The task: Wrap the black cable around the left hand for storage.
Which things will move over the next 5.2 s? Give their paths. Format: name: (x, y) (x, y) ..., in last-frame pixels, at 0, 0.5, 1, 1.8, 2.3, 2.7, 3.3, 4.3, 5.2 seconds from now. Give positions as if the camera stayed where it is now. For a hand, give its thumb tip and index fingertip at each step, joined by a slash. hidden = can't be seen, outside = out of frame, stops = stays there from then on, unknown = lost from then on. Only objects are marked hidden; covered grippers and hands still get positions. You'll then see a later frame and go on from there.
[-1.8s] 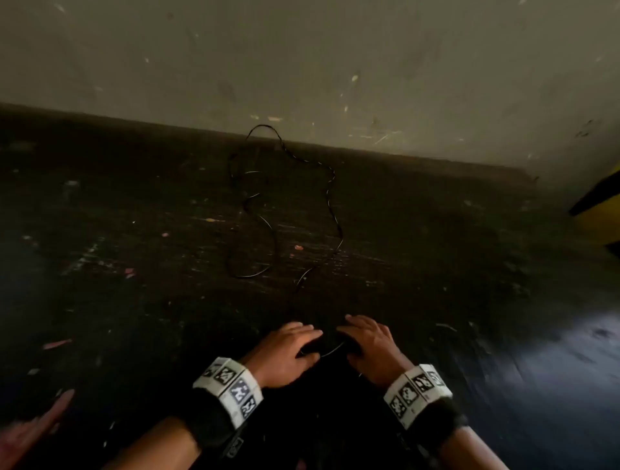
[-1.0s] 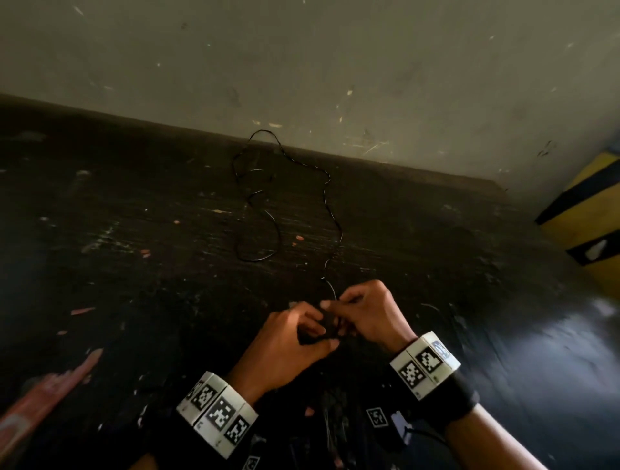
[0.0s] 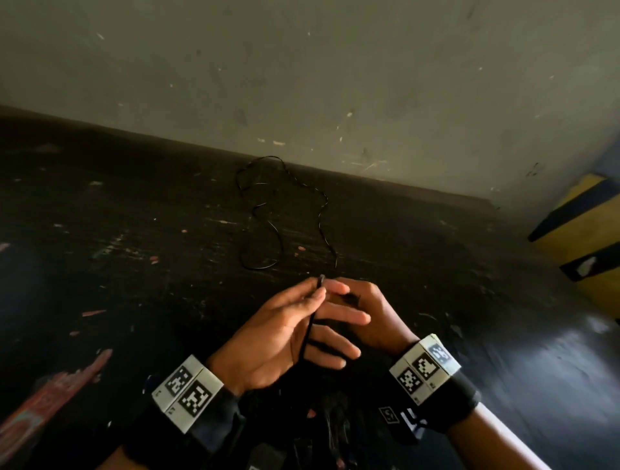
black cable: (308, 266) (292, 269) (288, 275) (321, 303) (296, 249) (307, 296) (304, 306) (316, 326) (304, 268)
left hand: (324, 287)/(350, 290) (291, 253)/(305, 238) (252, 251)/(264, 238) (322, 317)/(352, 304) (298, 213)/(306, 192) (328, 284)/(335, 255) (311, 287)/(348, 266) (332, 315)/(353, 294) (318, 238)/(330, 217)
right hand: (326, 301)/(317, 292) (310, 375)/(306, 370) (351, 358)/(348, 357) (351, 260)/(368, 253) (304, 325)/(302, 325) (346, 359)/(346, 354) (350, 243)/(369, 259) (385, 252)/(391, 249) (344, 301)/(344, 307)

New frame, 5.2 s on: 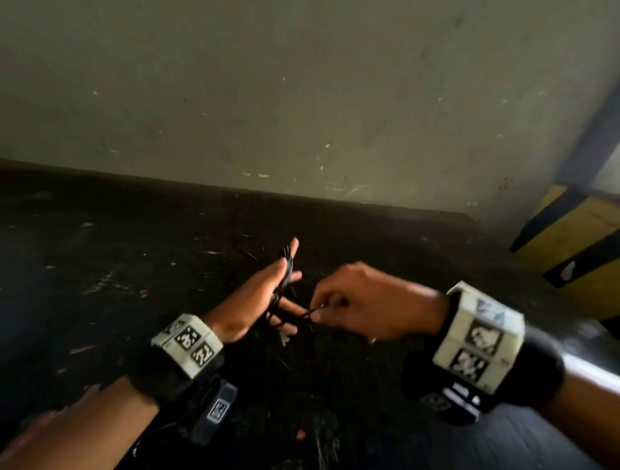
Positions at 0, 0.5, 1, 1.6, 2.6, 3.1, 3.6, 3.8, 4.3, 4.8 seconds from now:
black cable: (281, 286) (298, 294) (294, 240) (288, 308) (302, 278) (297, 273) (285, 224) (276, 240) (293, 299) (287, 247)
left hand: (288, 256)/(299, 237) (298, 261)/(331, 242) (292, 204)/(300, 184) (297, 275)/(325, 254) (314, 248)/(323, 239) (302, 240)/(329, 220) (280, 184)/(286, 171) (275, 207)/(280, 191) (306, 268)/(321, 243) (286, 210)/(314, 197)
right hand: (310, 309)/(312, 316) (335, 240)/(349, 249) (298, 301)/(297, 306) (331, 233)/(346, 233) (321, 284)/(328, 287) (332, 219)/(351, 233) (279, 293)/(281, 300) (282, 294)/(290, 304) (321, 219)/(334, 217) (312, 242)/(311, 263)

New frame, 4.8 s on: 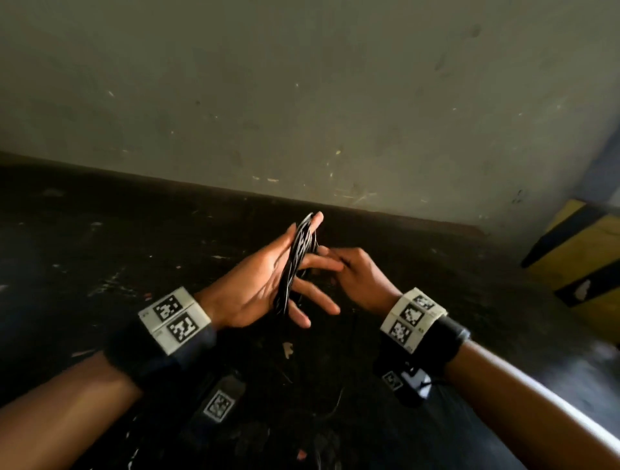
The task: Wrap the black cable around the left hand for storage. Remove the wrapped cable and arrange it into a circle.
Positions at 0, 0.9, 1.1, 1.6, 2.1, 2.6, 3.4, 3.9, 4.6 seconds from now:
black cable: (295, 262) (281, 301) (283, 305) (281, 252) (288, 275) (285, 317) (271, 329) (269, 338) (167, 445)
left hand: (297, 225)/(326, 211) (294, 271)/(314, 286) (292, 273)/(321, 297) (271, 211)/(300, 196) (286, 236)/(301, 232) (290, 272)/(313, 284) (265, 279)/(288, 288) (248, 290)/(260, 306) (169, 375)/(162, 405)
right hand: (321, 256)/(320, 278) (313, 253)/(320, 258) (313, 233)/(329, 233) (301, 277)/(293, 282) (286, 328)/(285, 317) (282, 347)/(279, 312) (260, 309)/(259, 303) (256, 304)/(250, 293) (168, 411)/(171, 400)

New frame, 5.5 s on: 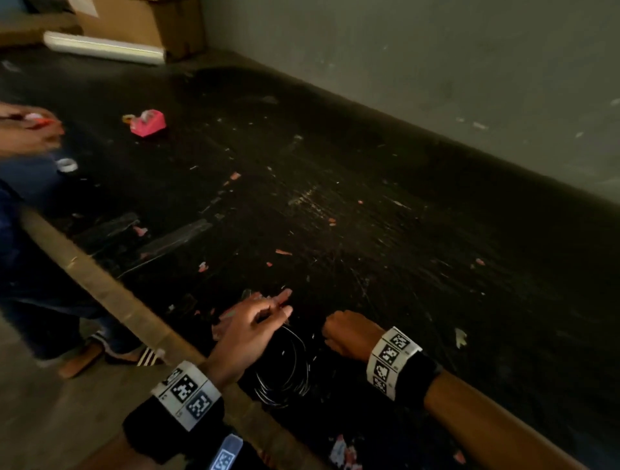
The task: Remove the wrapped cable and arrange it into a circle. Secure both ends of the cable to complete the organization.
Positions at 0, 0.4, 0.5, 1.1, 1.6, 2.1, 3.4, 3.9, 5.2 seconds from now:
black cable: (279, 363) (354, 359) (371, 362) (512, 425) (566, 429) (584, 407) (545, 355) (557, 362) (528, 388)
black tie strip: hidden (384, 320) (398, 322) (535, 362) (595, 373) outside (562, 290) (562, 300) (580, 344)
left hand: (292, 306)/(293, 317) (377, 305)/(366, 323) (396, 309)/(383, 325) (515, 363)/(520, 390) (571, 348)/(576, 369) (596, 325)/(596, 345) (569, 277)/(541, 278) (558, 284)/(559, 310) (595, 326)/(558, 349)
right hand: (327, 336)/(330, 335) (378, 321)/(371, 320) (398, 326)/(389, 324) (542, 360)/(538, 354) (593, 389)/(600, 373) outside (561, 326)/(560, 321) (582, 352)/(570, 335) (576, 351)/(573, 354)

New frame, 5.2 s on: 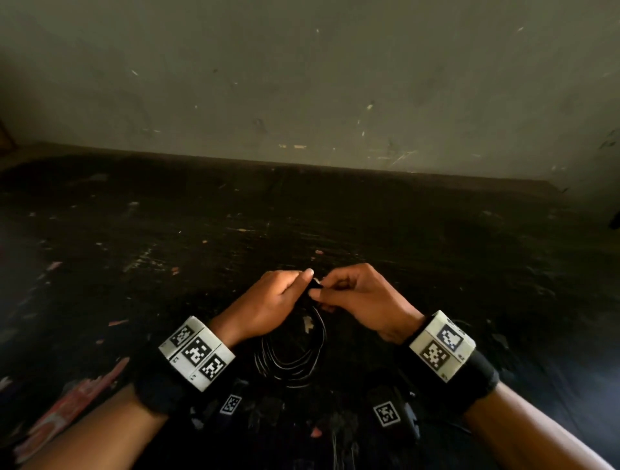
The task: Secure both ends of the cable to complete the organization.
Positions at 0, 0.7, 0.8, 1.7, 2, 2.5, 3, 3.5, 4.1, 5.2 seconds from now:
black cable: (291, 339) (259, 308) (236, 320) (79, 414) (112, 412) (227, 389) (289, 362) (290, 338) (292, 334) (296, 326)
black tie strip: (315, 285) (304, 309) (277, 316) (181, 405) (140, 442) (232, 419) (321, 396) (330, 381) (335, 370) (313, 379)
black tie strip: hidden hidden hidden (161, 415) (182, 365) (242, 330) (293, 299) (295, 284) (292, 296) (297, 276)
left hand: (314, 268)/(314, 296) (230, 278)/(243, 295) (209, 289)/(215, 305) (67, 372)/(66, 381) (121, 346)/(125, 365) (246, 326)/(239, 352) (280, 302)/(285, 324) (280, 270)/(285, 289) (290, 265)/(290, 285) (281, 266)/(289, 282)
right hand: (311, 292)/(310, 296) (304, 308)/(301, 314) (277, 319)/(278, 326) (173, 423)/(172, 416) (188, 367)/(183, 366) (248, 339)/(245, 342) (302, 297)/(300, 281) (304, 286)/(299, 275) (298, 319)/(289, 310) (300, 306)/(294, 300)

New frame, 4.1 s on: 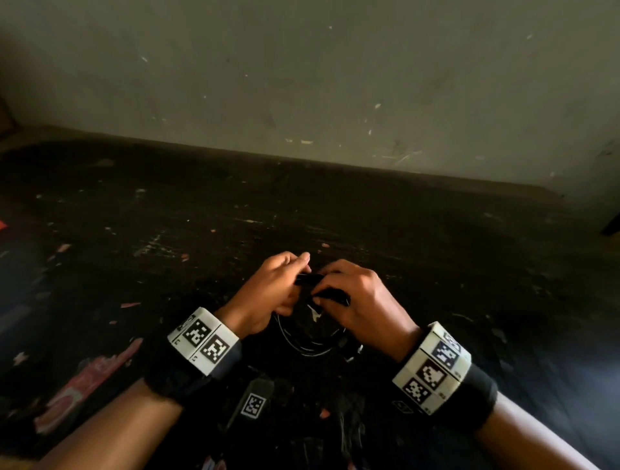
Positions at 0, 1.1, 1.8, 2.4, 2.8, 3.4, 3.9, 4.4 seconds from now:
black cable: (312, 316) (316, 309) (328, 312) (323, 324) (321, 329) (337, 308) (315, 327) (316, 326)
black tie strip: (353, 351) (331, 359) (344, 361) (325, 379) (311, 383) hidden hidden hidden
black tie strip: (312, 281) (318, 263) (318, 262) (325, 269) (335, 278) (373, 295) (343, 331) hidden
left hand: (310, 252)/(310, 270) (302, 252)/(308, 268) (319, 266)/(322, 274) (316, 271)/(316, 287) (325, 278)/(322, 296) (315, 313)/(315, 314) (281, 327)/(279, 323) (280, 320)/(274, 317)
right hand: (318, 302)/(309, 293) (321, 290)/(314, 285) (335, 291)/(323, 283) (325, 278)/(328, 270) (332, 285)/(329, 277) (369, 293)/(366, 292) (344, 332)/(350, 336) (343, 329)/(351, 334)

